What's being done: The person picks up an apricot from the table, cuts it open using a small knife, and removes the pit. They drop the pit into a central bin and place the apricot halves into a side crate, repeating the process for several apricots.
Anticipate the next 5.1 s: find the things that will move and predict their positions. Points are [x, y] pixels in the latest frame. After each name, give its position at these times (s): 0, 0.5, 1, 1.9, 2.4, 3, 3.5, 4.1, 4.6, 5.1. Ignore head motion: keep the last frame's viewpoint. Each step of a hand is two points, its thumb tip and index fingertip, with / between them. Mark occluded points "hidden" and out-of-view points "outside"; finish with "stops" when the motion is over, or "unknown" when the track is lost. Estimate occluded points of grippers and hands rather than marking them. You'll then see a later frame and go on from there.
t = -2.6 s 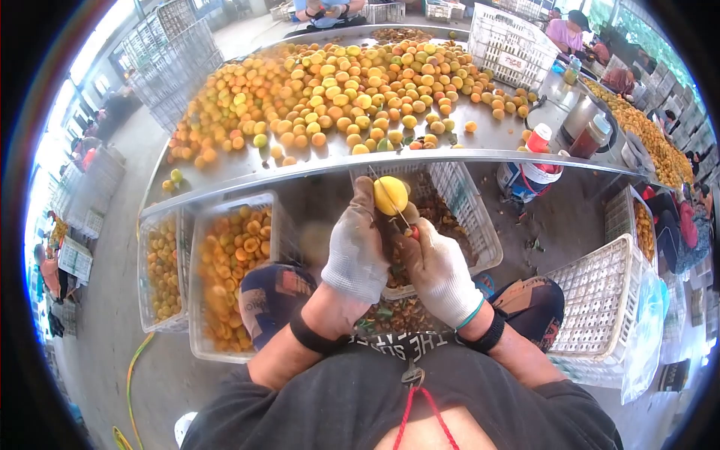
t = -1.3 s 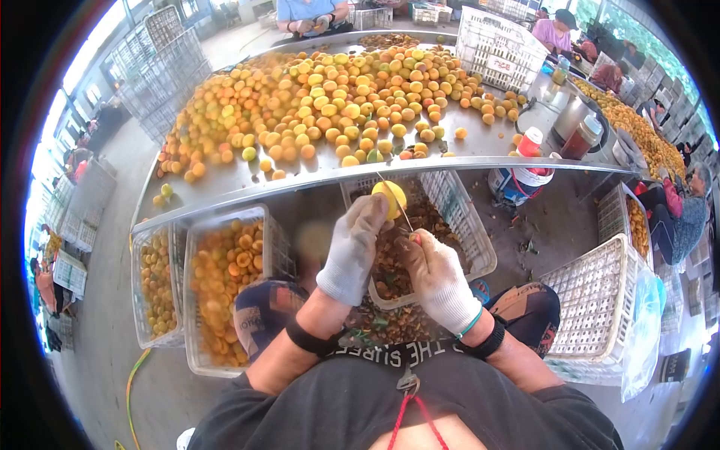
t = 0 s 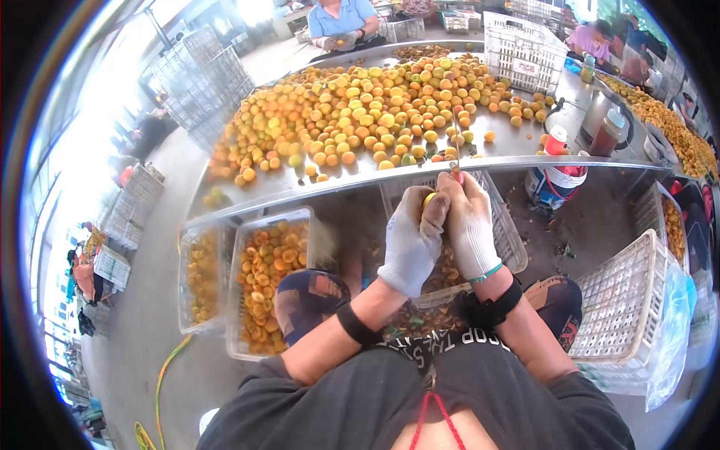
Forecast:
small curved knife with red handle: [457, 172] [460, 175] [413, 144] [353, 151] [338, 173] [360, 139] [384, 109] [388, 116] [423, 125] [441, 142]
yellow apricot: [431, 201] [444, 199] hidden hidden hidden [363, 184] [366, 189] [379, 197] [392, 191] [403, 201]
left hand: [444, 197]/[436, 197] [451, 199]/[447, 208] [400, 163]/[410, 172] [341, 160]/[358, 152] [352, 179]/[371, 186] [340, 162]/[364, 161] [358, 166]/[382, 172] [378, 174]/[391, 178] [402, 194]/[413, 182] [409, 212]/[418, 191]
right hand: [448, 177]/[438, 188] [455, 178]/[448, 188] [404, 148]/[412, 154] [348, 158]/[357, 159] [339, 177]/[341, 174] [348, 145]/[354, 148] [368, 101]/[387, 132] [373, 114]/[391, 141] [410, 120]/[421, 145] [425, 133]/[438, 159]

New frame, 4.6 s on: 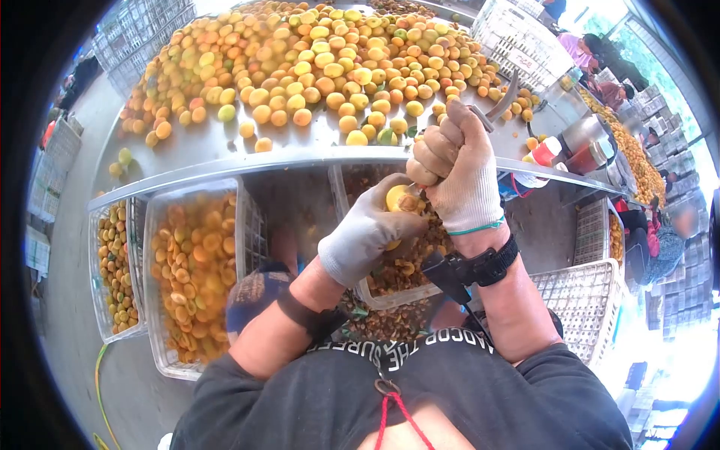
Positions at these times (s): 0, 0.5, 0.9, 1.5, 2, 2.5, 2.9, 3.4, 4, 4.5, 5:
small curved knife with red handle: [479, 121] [497, 155] [513, 169] [499, 152] [424, 212] [445, 263] [446, 291] [439, 301] [401, 243] [321, 302] [319, 213]
yellow apricot: [402, 202] [412, 217] [424, 223] [399, 208] [407, 245] [416, 290] [397, 285] [367, 278] [323, 267] [278, 290] [232, 319]
left hand: [428, 218]/[429, 190] [424, 238]/[434, 205] [436, 236]/[443, 212] [397, 187]/[410, 189] [409, 191]/[426, 176] [421, 227]/[441, 233] [444, 263]/[453, 255] [432, 247]/[445, 250] [300, 250]/[329, 248] [253, 275]/[272, 263] [200, 308]/[222, 304]
right hand: [456, 104]/[470, 149] [474, 132]/[485, 176] [500, 143]/[501, 188] [462, 138]/[443, 162] [424, 220]/[429, 201] [432, 268]/[450, 260] [448, 289]/[457, 271] [443, 299]/[437, 289] [344, 266]/[353, 261] [295, 309]/[271, 277] [260, 222]/[275, 206]

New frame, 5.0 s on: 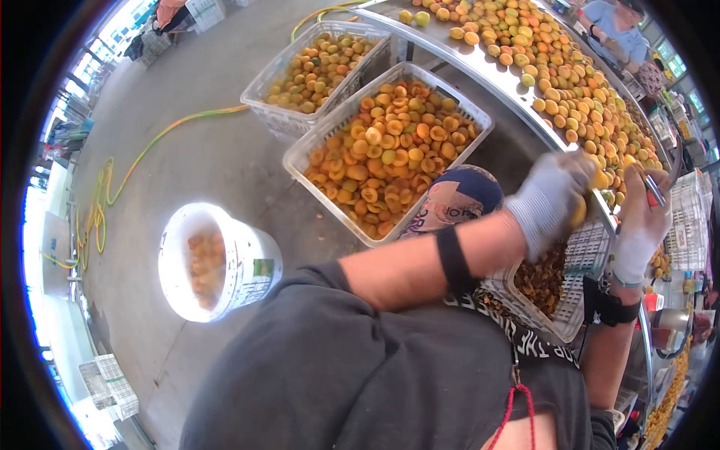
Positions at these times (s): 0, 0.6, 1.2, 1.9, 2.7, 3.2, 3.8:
small curved knife with red handle: [655, 192] [647, 236] [582, 153] [600, 131] [626, 255] [627, 265] [619, 251]
orange apricot: hidden hidden hidden hidden [638, 209] [639, 224] [642, 224]
left hand: [582, 159]/[590, 172] [472, 78]/[474, 71] [565, 187]/[561, 188] [564, 183]/[566, 190] [640, 215]/[641, 188] [644, 229]/[644, 207] [645, 210]/[647, 219]
right hand: [634, 172]/[636, 173] [636, 231]/[641, 229] [582, 156]/[582, 155] [593, 141]/[595, 137] [616, 256]/[621, 253] [618, 265]/[621, 269] [614, 255]/[620, 251]

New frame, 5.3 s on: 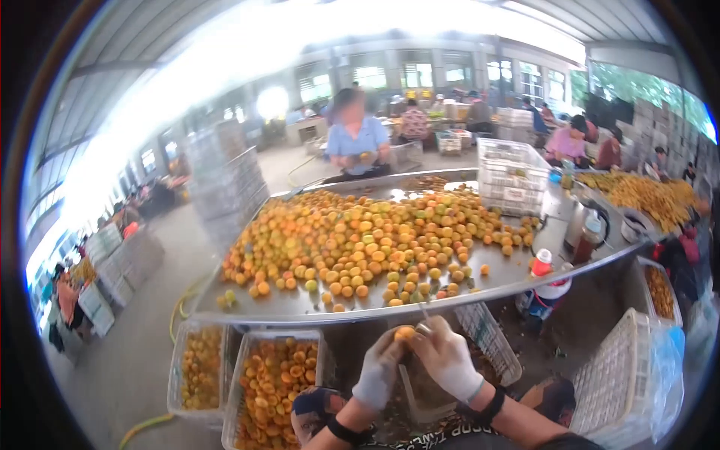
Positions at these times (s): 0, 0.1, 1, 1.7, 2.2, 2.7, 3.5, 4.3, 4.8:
small curved knife with red handle: [425, 326] [426, 324] [413, 342] [493, 309] [480, 307] [480, 312] [484, 306] [474, 290] [387, 262]
orange apricot: [405, 334] [410, 340] hidden [411, 356] [412, 354] [421, 355] [421, 357] hidden hidden
left hand: [400, 339]/[406, 329] [411, 344]/[417, 328] [395, 343]/[407, 339] [398, 337]/[417, 357] [409, 347]/[421, 340] [417, 349]/[432, 342] [417, 346]/[435, 343] [284, 323]/[284, 321] [392, 338]/[398, 337]
right hand: [416, 338]/[426, 337] [422, 337]/[429, 336] [399, 350]/[412, 349] [471, 288]/[471, 328] [457, 294]/[461, 330] [460, 293]/[464, 330] [475, 282]/[478, 317] [468, 283]/[462, 289] [390, 269]/[390, 265]

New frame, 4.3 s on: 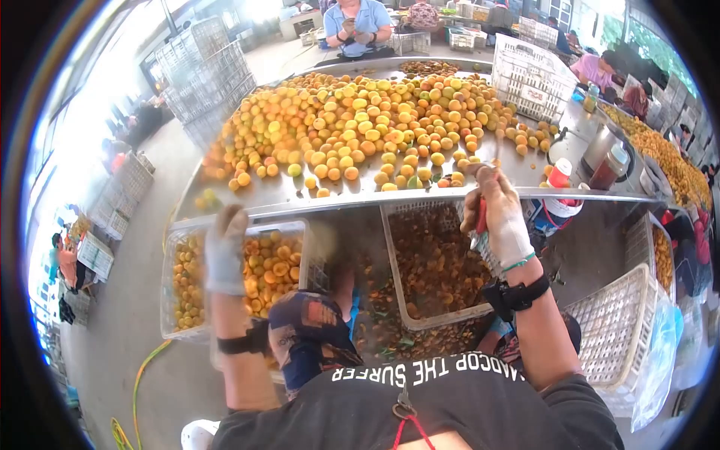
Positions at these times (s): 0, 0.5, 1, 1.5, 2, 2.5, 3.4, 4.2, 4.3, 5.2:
small curved knife with red handle: [491, 180] [381, 140] [368, 152] [410, 197] [420, 251] [421, 261] [408, 250] [425, 218] [438, 213] [447, 215]
orange apricot: hidden hidden hidden [367, 214] [379, 222] [371, 229] [375, 227] [408, 247] [416, 249] hidden
left hand: [249, 216]/[251, 213] [381, 231]/[389, 231] [362, 224]/[374, 224] [360, 223]/[368, 197] [387, 243]/[381, 200] [385, 241]/[381, 213] [359, 225]/[390, 220] [407, 255]/[423, 235] [415, 256]/[427, 229] [427, 253]/[438, 232]
right hand: [483, 170]/[474, 176] [384, 148]/[385, 144] [369, 166]/[377, 161] [396, 214]/[401, 207] [415, 264]/[420, 272] [420, 271]/[420, 268] [409, 268]/[406, 269] [419, 230]/[428, 231] [423, 230]/[428, 233] [440, 228]/[443, 233]

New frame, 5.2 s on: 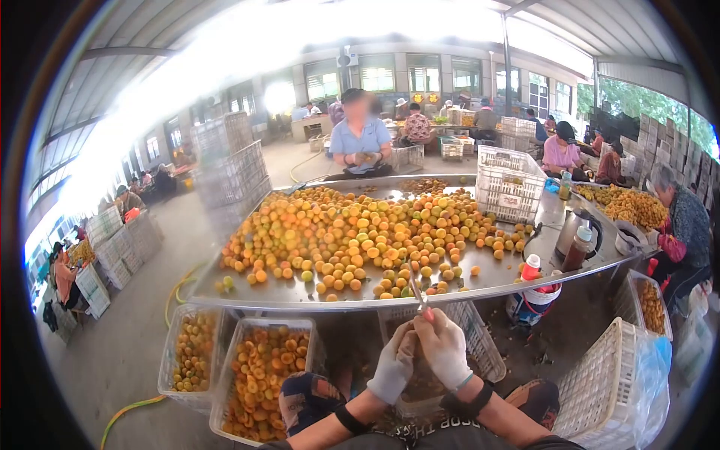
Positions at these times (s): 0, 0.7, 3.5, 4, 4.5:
small curved knife with red handle: [425, 310] [395, 305] [427, 294] [433, 297] [442, 296]
left hand: [413, 336]/[420, 323] [393, 318]/[405, 313] [395, 336]/[401, 325] [408, 335]/[415, 325] [408, 336]/[414, 331]
right hand: [420, 319]/[423, 323] [391, 309]/[396, 313] [418, 300]/[411, 301] [423, 290]/[417, 301] [429, 286]/[433, 310]

